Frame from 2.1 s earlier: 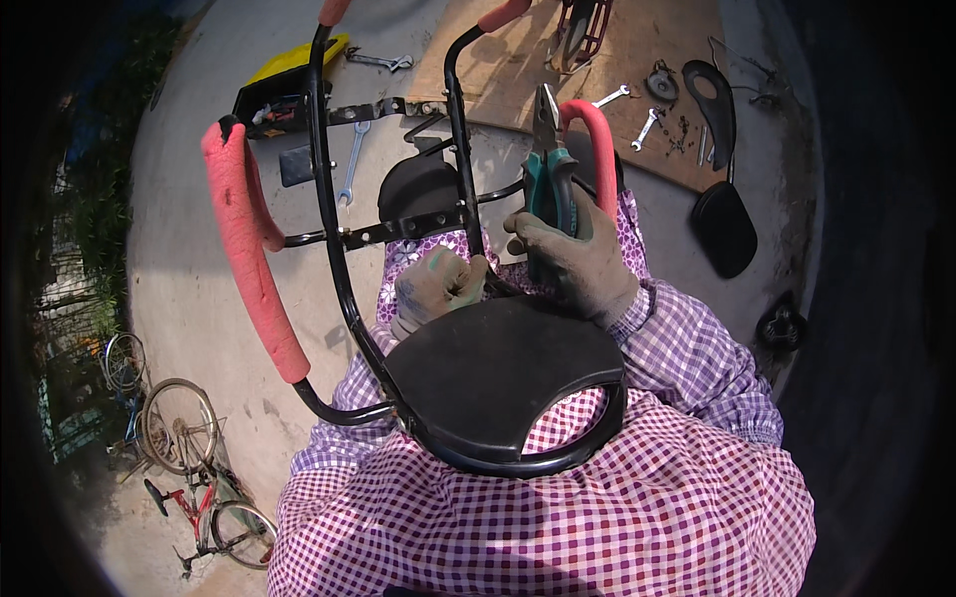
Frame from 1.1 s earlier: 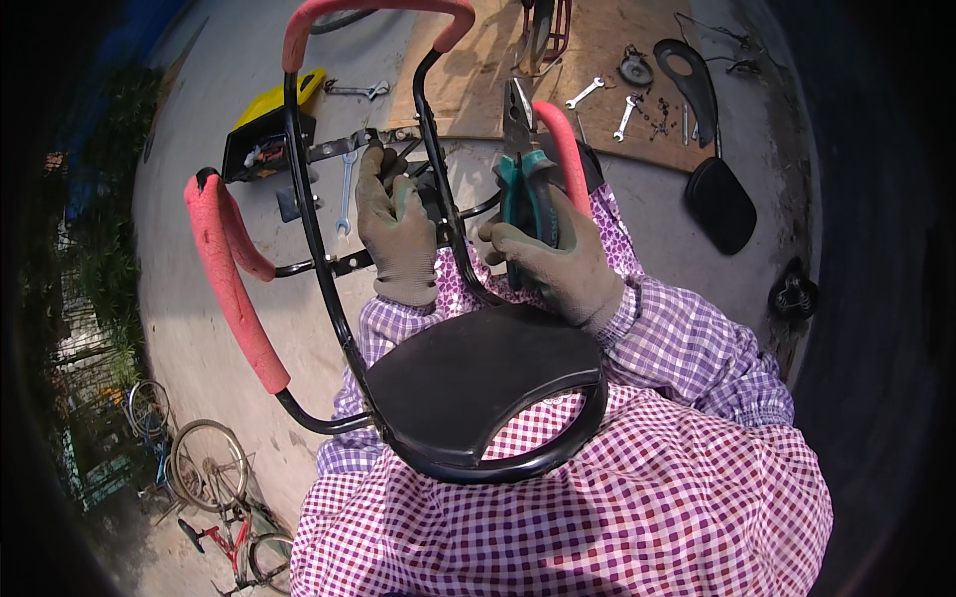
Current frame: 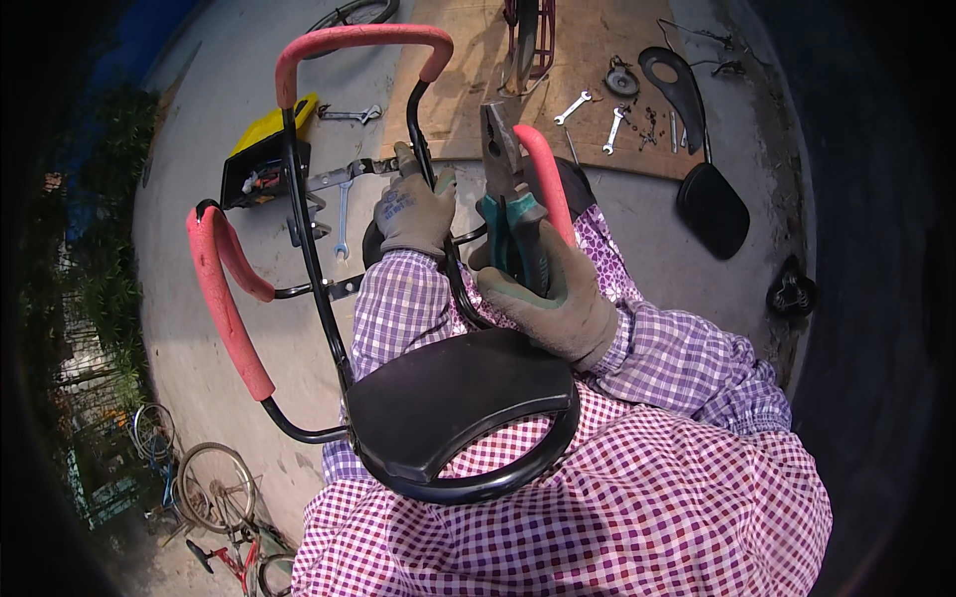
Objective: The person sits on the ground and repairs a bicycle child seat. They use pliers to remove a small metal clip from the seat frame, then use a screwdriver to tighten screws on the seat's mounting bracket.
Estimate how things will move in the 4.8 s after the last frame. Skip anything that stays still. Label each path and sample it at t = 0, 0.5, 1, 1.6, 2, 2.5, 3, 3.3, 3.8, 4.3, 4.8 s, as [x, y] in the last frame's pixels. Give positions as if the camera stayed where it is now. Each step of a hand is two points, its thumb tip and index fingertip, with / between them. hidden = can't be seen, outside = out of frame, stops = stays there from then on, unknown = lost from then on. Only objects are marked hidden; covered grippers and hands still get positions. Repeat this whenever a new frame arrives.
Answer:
black child bike seat with pink foam rails: [385, 276] [381, 269] [359, 280] [342, 263] [347, 277] [351, 304] [356, 288] [344, 324] [358, 332] [379, 335] [377, 333]
green-handled pliers: [508, 201] [492, 208] [693, 135] [662, 172] [619, 148] stops
red-handled screwdriver: [572, 148] [572, 148] [572, 148] [572, 148] [572, 148] [572, 148] [606, 170] [610, 172] [562, 140] [450, 299] [461, 273]
left hand: [450, 180]/[397, 151] [443, 181]/[394, 141] [424, 175]/[385, 150] [429, 219]/[404, 184] [426, 257]/[395, 231] [426, 286]/[393, 264] [431, 274]/[411, 257] [448, 276]/[417, 255] [455, 262]/[433, 225] [468, 266]/[443, 217] [455, 273]/[437, 230]
right hand: [484, 284]/[494, 230] [469, 287]/[477, 229] [642, 184]/[642, 165] [648, 206]/[659, 208] [612, 182]/[630, 175] [616, 195]/[629, 197] [599, 228]/[614, 228] [617, 231]/[632, 237] [639, 177]/[636, 167] [607, 249]/[606, 224] [593, 230]/[592, 213]

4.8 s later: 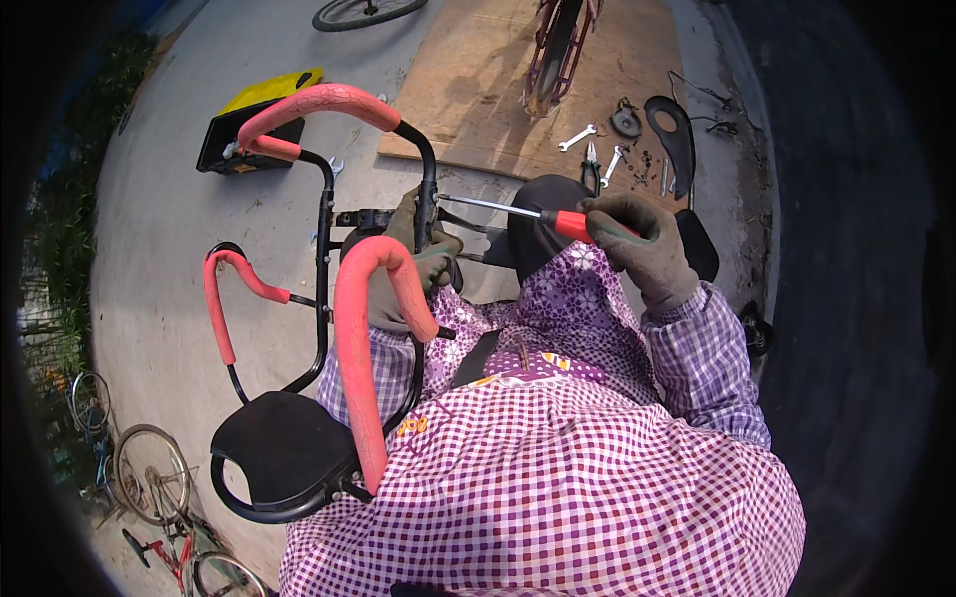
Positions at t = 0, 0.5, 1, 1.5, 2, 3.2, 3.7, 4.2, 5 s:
red-handled screwdriver: [550, 218] [539, 217] [558, 181] [554, 189] [543, 182] [526, 182] stops
left hand: [440, 249]/[426, 204] [446, 242]/[437, 205] [452, 234]/[447, 205] [434, 232]/[434, 210] [421, 235]/[426, 220] [424, 208]/[435, 199] [428, 209]/[435, 198] [426, 211]/[438, 201] [420, 215]/[435, 208]
right hand: [590, 226]/[587, 211] [587, 227]/[585, 209] [587, 218]/[586, 202] [579, 227]/[581, 205] [581, 159]/[581, 188] [602, 166]/[594, 159] [610, 179]/[602, 173] [611, 174]/[599, 176] [620, 163]/[595, 168]

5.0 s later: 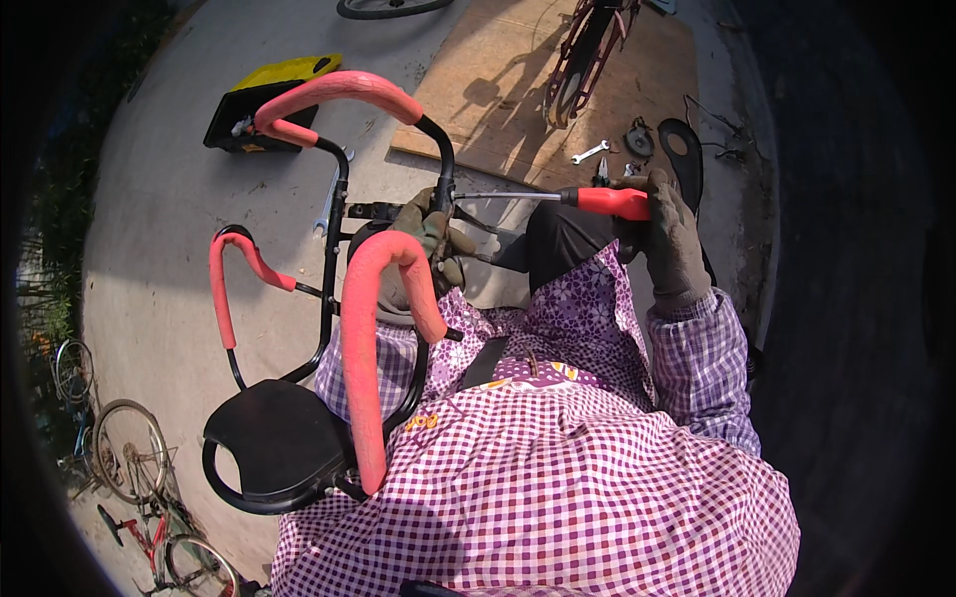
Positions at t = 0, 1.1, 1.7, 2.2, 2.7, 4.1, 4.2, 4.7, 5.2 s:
right hand: [648, 182]/[621, 185] [641, 198]/[621, 193] [632, 199]/[613, 200] [633, 196]/[610, 194] [626, 194]/[604, 202] [615, 210]/[608, 195] [614, 209]/[613, 190] [621, 203]/[619, 185] [616, 219]/[617, 192]

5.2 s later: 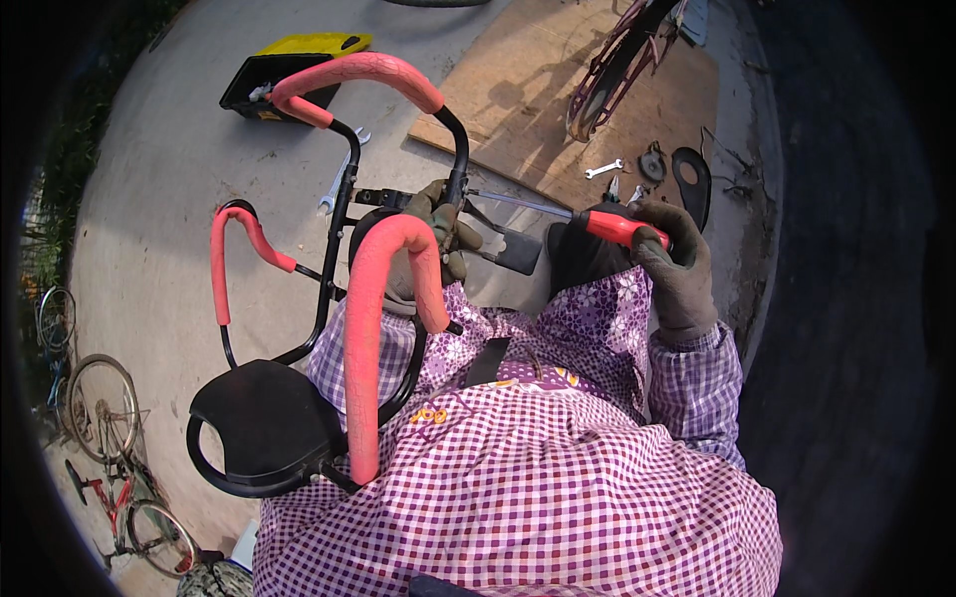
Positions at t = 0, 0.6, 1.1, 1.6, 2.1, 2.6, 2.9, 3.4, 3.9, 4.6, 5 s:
left hand: [448, 199]/[460, 195] [450, 204]/[463, 203] [448, 205]/[458, 197] [445, 207]/[453, 192] [445, 204]/[454, 193] [446, 202]/[457, 198] [441, 206]/[451, 195] [444, 206]/[454, 197] [431, 202]/[461, 203] [435, 200]/[473, 206] [432, 209]/[455, 217]
right hand: [637, 237]/[639, 211] [647, 225]/[643, 200] [655, 226]/[651, 198] [654, 226]/[639, 202] [645, 228]/[642, 200] [644, 220]/[646, 195] [649, 216]/[639, 201] [644, 218]/[638, 204] [643, 216]/[640, 199] [650, 212]/[637, 196] [642, 210]/[619, 221]

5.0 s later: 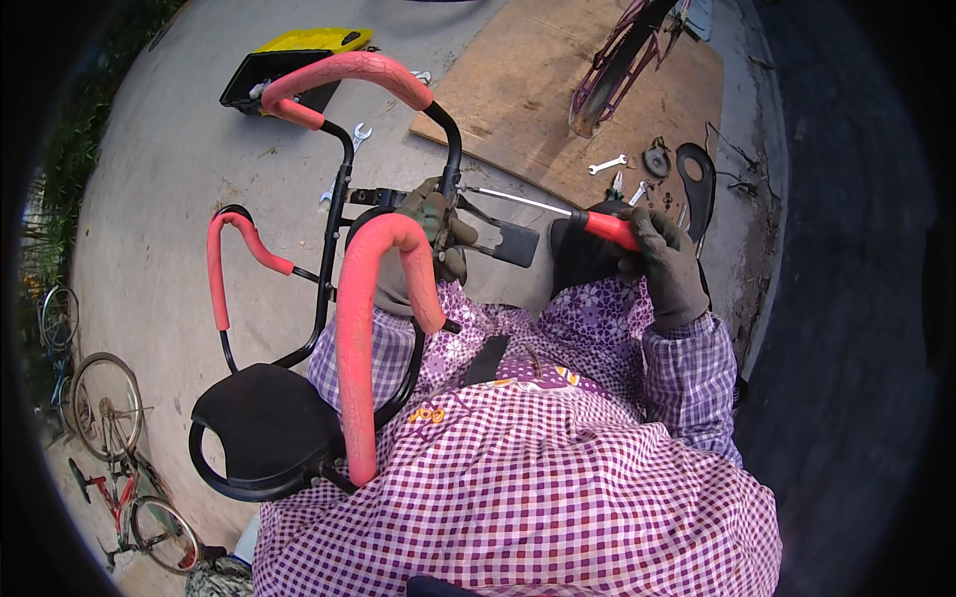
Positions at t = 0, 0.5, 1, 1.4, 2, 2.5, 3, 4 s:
red-handled screwdriver: [578, 218] [614, 199] [502, 157] [499, 162] [523, 169] [515, 172] [509, 176] [670, 267]
left hand: [432, 207]/[455, 214] [434, 199]/[460, 198] [437, 203]/[457, 194] [437, 207]/[451, 192] [442, 225]/[437, 197] [441, 231]/[438, 202] [441, 236]/[436, 206] [456, 279]/[460, 219]
right hand: [642, 209]/[619, 218] [605, 276]/[572, 225] [468, 185]/[477, 188] [472, 197]/[478, 195] [488, 198]/[479, 201] [480, 201]/[472, 203] [476, 207]/[464, 211] [648, 258]/[647, 258]

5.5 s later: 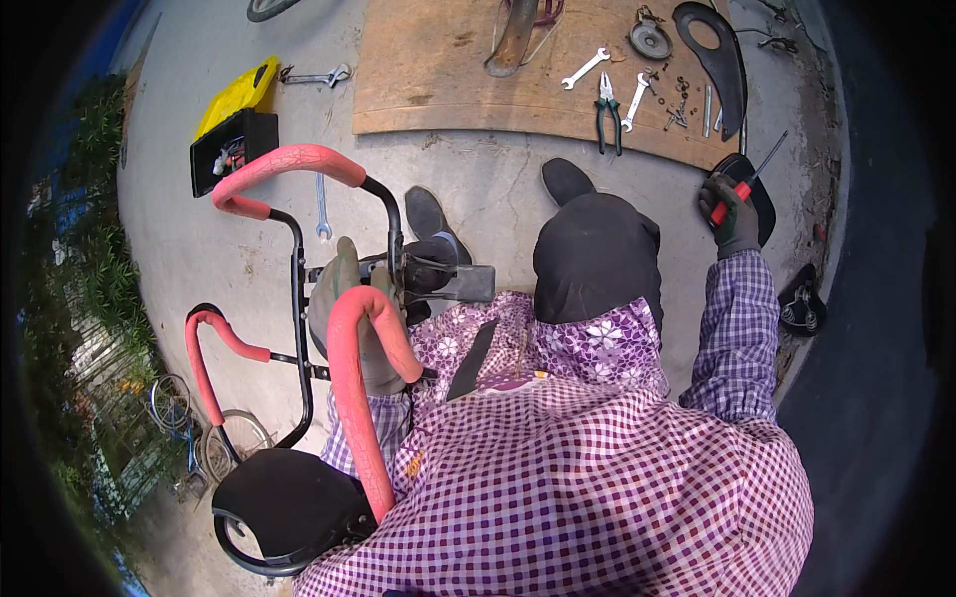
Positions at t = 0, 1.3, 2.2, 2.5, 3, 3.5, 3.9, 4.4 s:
black child bike seat with pink foam rails: [341, 358] [336, 274] [312, 300] [301, 305] stops
red-handled screwdriver: [745, 185] [523, 275] [501, 292] [495, 296] [491, 297] [494, 281] [474, 286] [476, 288]
left hand: [378, 286]/[339, 251] [376, 198]/[360, 167] [372, 240]/[356, 208] [384, 265]/[381, 240] [388, 269]/[376, 242] [388, 273]/[376, 250] [380, 265]/[366, 242] [372, 251]/[360, 229]
right hand: [719, 182]/[718, 175] [540, 319]/[545, 267] [525, 329]/[526, 276] [517, 332]/[515, 279] [517, 331]/[513, 278] [520, 303]/[526, 271] [513, 264]/[515, 252] [512, 294]/[521, 248]

